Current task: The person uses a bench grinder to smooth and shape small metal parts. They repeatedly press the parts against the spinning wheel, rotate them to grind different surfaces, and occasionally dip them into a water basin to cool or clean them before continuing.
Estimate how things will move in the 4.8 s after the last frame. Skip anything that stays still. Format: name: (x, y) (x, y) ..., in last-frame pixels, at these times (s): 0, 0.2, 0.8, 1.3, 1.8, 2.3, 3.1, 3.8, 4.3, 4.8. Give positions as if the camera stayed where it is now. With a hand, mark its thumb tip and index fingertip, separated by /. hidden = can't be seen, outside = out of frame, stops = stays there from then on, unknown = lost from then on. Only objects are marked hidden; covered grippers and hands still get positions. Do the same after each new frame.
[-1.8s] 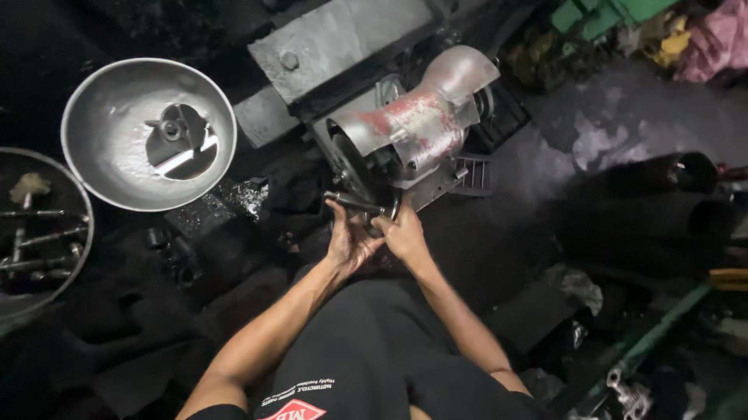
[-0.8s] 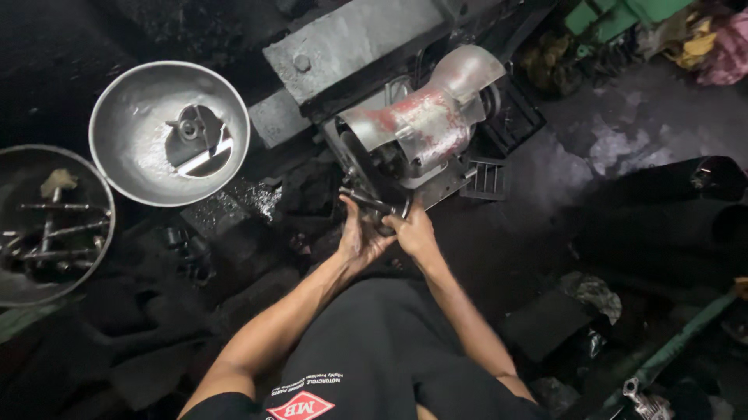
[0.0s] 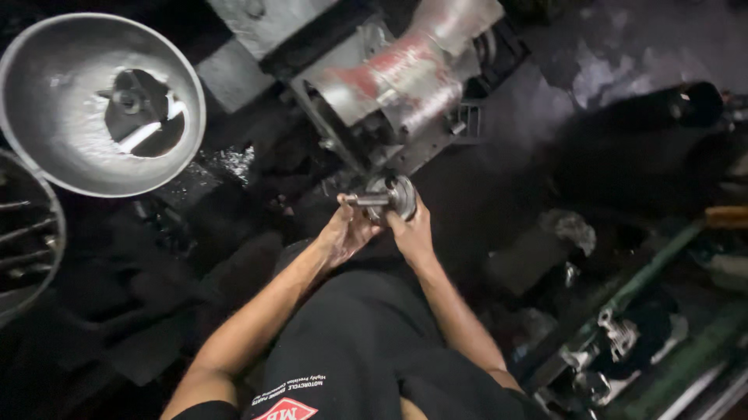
metal crankshaft half (disc with shaft): (388, 199) (375, 190) (375, 189) (380, 193) (365, 190) (383, 196) (369, 191) (373, 192) (378, 189) (402, 214)
left hand: (340, 198)/(384, 187) (323, 182)/(370, 178) (327, 178)/(376, 179) (332, 179)/(379, 177) (314, 181)/(366, 173) (335, 181)/(386, 187) (319, 180)/(374, 182) (321, 180)/(379, 182) (327, 175)/(384, 178) (348, 208)/(397, 200)
right hand: (389, 211)/(394, 183) (373, 200)/(377, 186) (373, 200)/(385, 172) (379, 204)/(388, 176) (367, 201)/(375, 183) (380, 210)/(391, 180) (367, 207)/(377, 179) (370, 209)/(378, 178) (373, 202)/(386, 172) (397, 234)/(433, 204)

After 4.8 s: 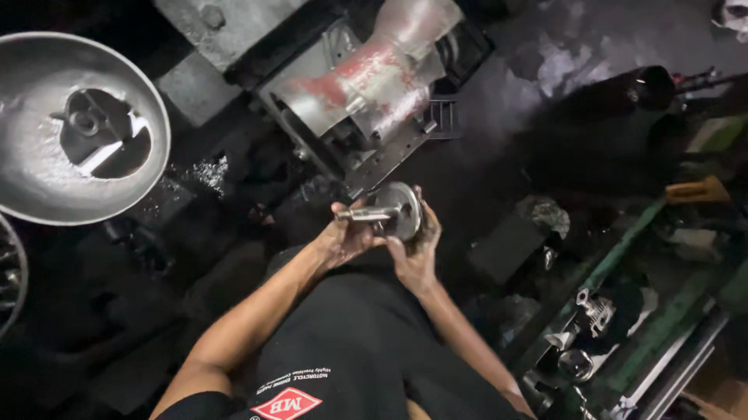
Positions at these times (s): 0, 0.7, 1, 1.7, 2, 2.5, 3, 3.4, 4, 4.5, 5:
metal crankshaft half (disc with shaft): (390, 212) (357, 194) (364, 193) (363, 196) (358, 191) (360, 190) (356, 193) (366, 195) (351, 185) (410, 220) (363, 199)
left hand: (336, 212)/(383, 199) (304, 189)/(353, 181) (314, 184)/(364, 182) (313, 187)/(359, 179) (311, 185)/(356, 175) (313, 183)/(362, 179) (305, 187)/(353, 179) (318, 186)/(363, 183) (305, 182)/(356, 177) (369, 221)/(404, 198) (322, 200)/(356, 189)
right hand: (388, 233)/(420, 199) (355, 205)/(364, 171) (360, 206)/(371, 171) (359, 208)/(372, 173) (358, 207)/(367, 171) (360, 205)/(371, 172) (353, 208)/(363, 170) (360, 211)/(375, 175) (353, 202)/(365, 173) (400, 237)/(431, 208) (362, 217)/(363, 191)

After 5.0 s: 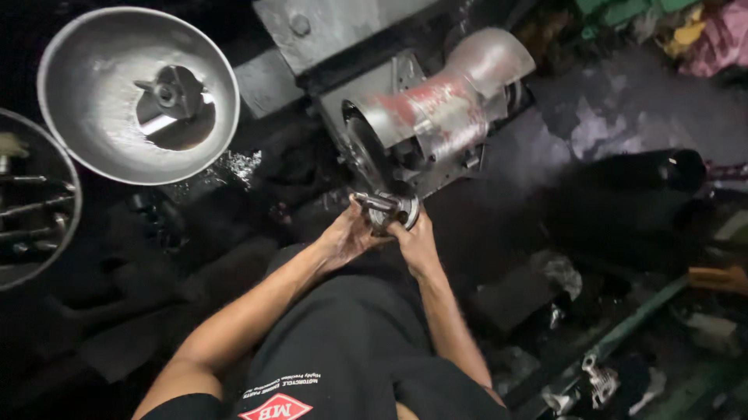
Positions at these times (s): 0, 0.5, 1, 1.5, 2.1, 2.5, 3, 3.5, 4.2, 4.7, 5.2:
metal crankshaft half (disc with shaft): (392, 209) (379, 205) (390, 202) (394, 205) (388, 201) (383, 200) (408, 219) (394, 213) (393, 205) (386, 204) (427, 224)
left hand: (354, 202)/(386, 198) (337, 188)/(382, 191) (347, 188)/(397, 190) (354, 184)/(399, 194) (346, 186)/(393, 189) (337, 188)/(388, 185) (370, 204)/(405, 209) (358, 202)/(395, 204) (352, 184)/(396, 190) (344, 187)/(389, 189) (385, 205)/(425, 211)
right hand: (387, 226)/(392, 201) (376, 221)/(383, 196) (389, 217)/(396, 197) (392, 221)/(401, 191) (385, 218)/(396, 187) (380, 216)/(390, 192) (401, 235)/(422, 205) (392, 227)/(405, 198) (390, 215)/(405, 190) (384, 214)/(400, 187) (417, 239)/(447, 215)

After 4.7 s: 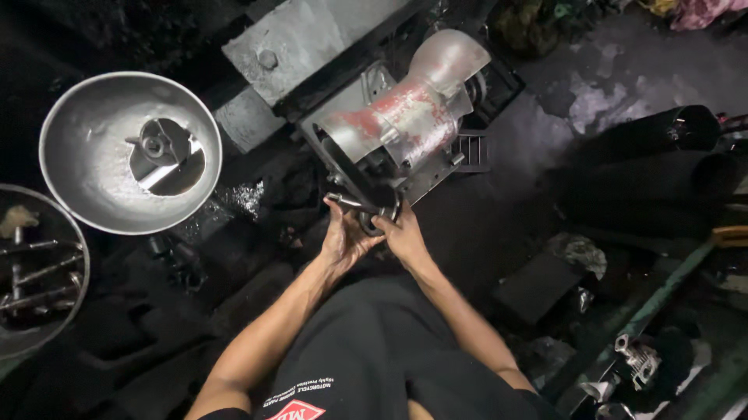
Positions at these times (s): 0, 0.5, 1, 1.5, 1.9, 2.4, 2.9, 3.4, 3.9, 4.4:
metal crankshaft half (disc with shaft): (374, 210) (416, 223) (384, 213) (376, 209) (379, 214) (398, 222) (377, 213) (384, 210) (417, 233) (375, 212)
left hand: (326, 201)/(375, 195) (368, 212)/(413, 210) (334, 203)/(381, 196) (329, 200)/(374, 195) (329, 205)/(376, 197) (355, 218)/(397, 210) (327, 208)/(374, 200) (338, 201)/(382, 200) (367, 229)/(409, 213) (326, 207)/(372, 196)
right hand: (375, 220)/(387, 191) (409, 240)/(435, 210) (384, 225)/(388, 204) (375, 225)/(384, 198) (381, 227)/(388, 206) (393, 242)/(418, 210) (377, 221)/(386, 196) (384, 221)/(397, 196) (410, 249)/(428, 222) (375, 225)/(376, 208)

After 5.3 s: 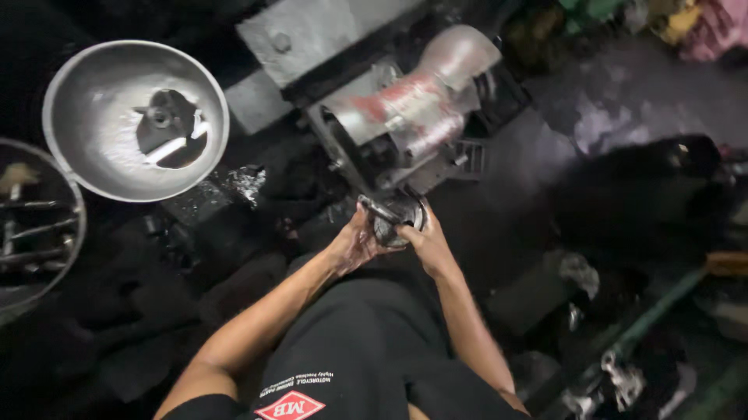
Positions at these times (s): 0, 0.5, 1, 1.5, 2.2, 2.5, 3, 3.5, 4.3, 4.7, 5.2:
metal crankshaft half (disc with shaft): (396, 217) (377, 210) (406, 230) (385, 230) (378, 228) (360, 243) (293, 271) (178, 322) outside outside outside
dark-handled brush with pale bristles: (12, 210) (12, 210) (12, 210) (12, 210) (12, 210) (12, 210) (12, 210) (12, 210) outside outside outside
left hand: (357, 205)/(400, 207) (334, 194)/(382, 194) (392, 219)/(404, 220) (393, 219)/(400, 229) (383, 222)/(387, 229) (361, 230)/(368, 228) (274, 252)/(299, 241) (142, 333)/(166, 303) outside outside outside
right hand: (398, 230)/(404, 195) (381, 220)/(391, 191) (412, 243)/(430, 211) (367, 216)/(378, 207) (369, 207)/(373, 212) (357, 226)/(351, 216) (275, 253)/(267, 250) (73, 193)/(51, 186) outside outside outside

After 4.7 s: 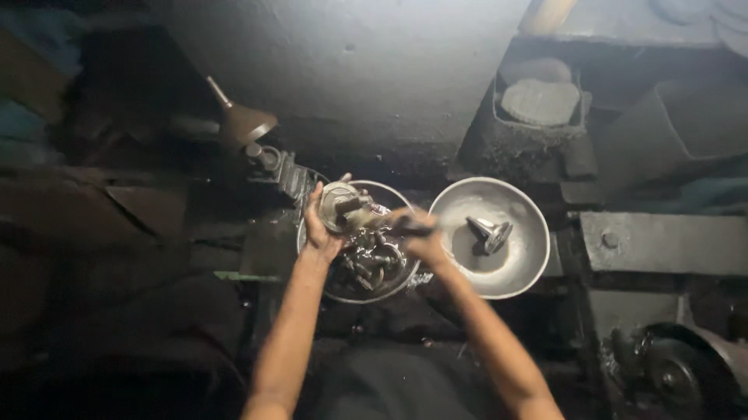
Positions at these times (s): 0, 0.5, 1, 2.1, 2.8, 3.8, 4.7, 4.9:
metal crankshaft half (disc with shaft): (342, 207) (348, 219) (345, 212) (362, 216) (370, 214) (367, 210) (362, 218) (366, 231)
dark-handled brush with pale bristles: (395, 226) (378, 191) (401, 195) (406, 187) (389, 231) (385, 219) (412, 231) (435, 192)
left hand: (317, 183)/(349, 177) (338, 194)/(366, 194) (316, 199)/(347, 184) (340, 189)/(369, 188) (358, 187)/(346, 195) (347, 186)/(363, 192) (339, 196)/(370, 198) (337, 198)/(382, 202)
right hand: (385, 228)/(385, 216) (373, 208)/(372, 196) (390, 201)/(390, 193) (401, 201)/(401, 189) (378, 225)/(379, 210) (388, 207)/(375, 203) (403, 241)/(397, 221) (415, 207)/(423, 197)

